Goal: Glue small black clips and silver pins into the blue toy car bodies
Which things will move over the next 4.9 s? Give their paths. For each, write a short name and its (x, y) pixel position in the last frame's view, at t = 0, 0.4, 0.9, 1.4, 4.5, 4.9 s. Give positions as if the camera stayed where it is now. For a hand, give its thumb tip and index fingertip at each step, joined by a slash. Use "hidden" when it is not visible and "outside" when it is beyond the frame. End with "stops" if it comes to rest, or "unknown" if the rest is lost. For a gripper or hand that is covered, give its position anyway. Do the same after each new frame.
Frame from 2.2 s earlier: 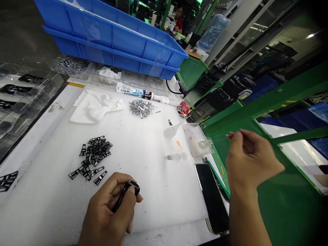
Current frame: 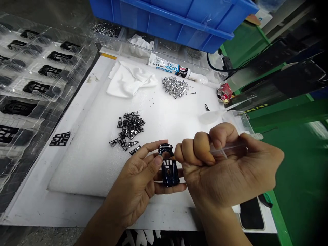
clear syringe with orange tip: (218, 152) (220, 154) (232, 162) (275, 158) (211, 138) (211, 138)
small black clip: (135, 150) (135, 150) (135, 150) (135, 150) (135, 154) (195, 163)
right hand: (248, 127)/(225, 149) (253, 131)/(229, 152) (297, 135)/(248, 160) outside/(298, 143) (147, 151)/(143, 154) (205, 184)/(199, 173)

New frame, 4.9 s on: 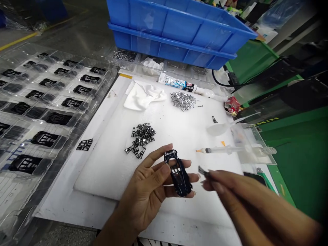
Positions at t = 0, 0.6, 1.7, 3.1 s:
dark blue toy car body: (178, 173) (180, 172) (199, 180) (196, 192)
small black clip: (204, 172) (182, 174) (199, 179) (198, 188)
left hand: (169, 163)/(172, 146) (172, 166)/(174, 148) (185, 189)/(189, 169) (179, 190)/(193, 189)
right hand: (215, 194)/(209, 182) (200, 191)/(185, 182) (200, 182)/(205, 176) (201, 192)/(202, 187)

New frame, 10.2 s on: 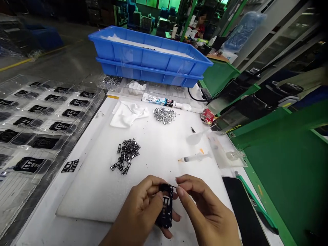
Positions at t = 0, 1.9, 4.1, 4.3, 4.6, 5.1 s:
dark blue toy car body: (165, 206) (154, 195) (152, 191) stops
white glue bottle with long nozzle: (194, 139) hidden hidden hidden hidden (223, 128)
left hand: (170, 187)/(173, 190) (162, 186)/(166, 192) (159, 183)/(163, 187) (159, 182)/(164, 187) (159, 183)/(163, 188) (161, 182)/(163, 191)

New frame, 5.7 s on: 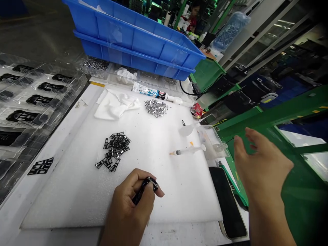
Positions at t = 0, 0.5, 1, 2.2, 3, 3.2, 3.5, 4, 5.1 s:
dark blue toy car body: (145, 189) (146, 189) (146, 189) (146, 189) (146, 189) (146, 188) (145, 189) (145, 190) (153, 185)
thin metal rod: hidden (223, 142) (183, 176) (177, 179) (177, 180) (182, 182) (212, 166) (250, 145) hidden
clear syringe with orange tip: (189, 150) (189, 150) (189, 150) (189, 150) (189, 150) (189, 150) (189, 150) (189, 150) (202, 156)
left hand: (154, 178)/(157, 189) (154, 179)/(158, 189) (156, 179)/(159, 187) (155, 178)/(159, 186) (155, 178)/(158, 185) (155, 179)/(158, 185) (155, 178)/(158, 185) (156, 180)/(158, 188) (145, 172)/(155, 163)
right hand: (237, 139)/(243, 131) (238, 140)/(241, 138) (201, 184)/(208, 172) (195, 178)/(199, 170) (193, 177)/(197, 170) (196, 178)/(201, 172) unknown

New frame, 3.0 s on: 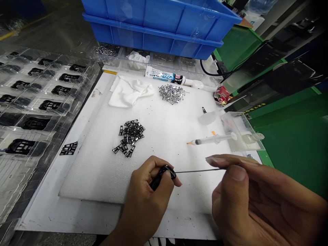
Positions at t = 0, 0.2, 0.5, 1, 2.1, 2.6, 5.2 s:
dark blue toy car body: (162, 176) (162, 176) (161, 176) (161, 178) (170, 173) (171, 174) (165, 168)
thin metal rod: (199, 171) (205, 174) (245, 158) (306, 135) hidden hidden hidden
clear syringe with orange tip: (211, 139) (211, 139) (211, 139) (211, 139) (236, 144) (215, 155) hidden
left hand: (172, 167)/(176, 174) (172, 168)/(176, 174) (172, 167)/(175, 174) (173, 168)/(175, 177) (161, 160)/(172, 152) (165, 161)/(174, 155) (160, 160)/(166, 144)

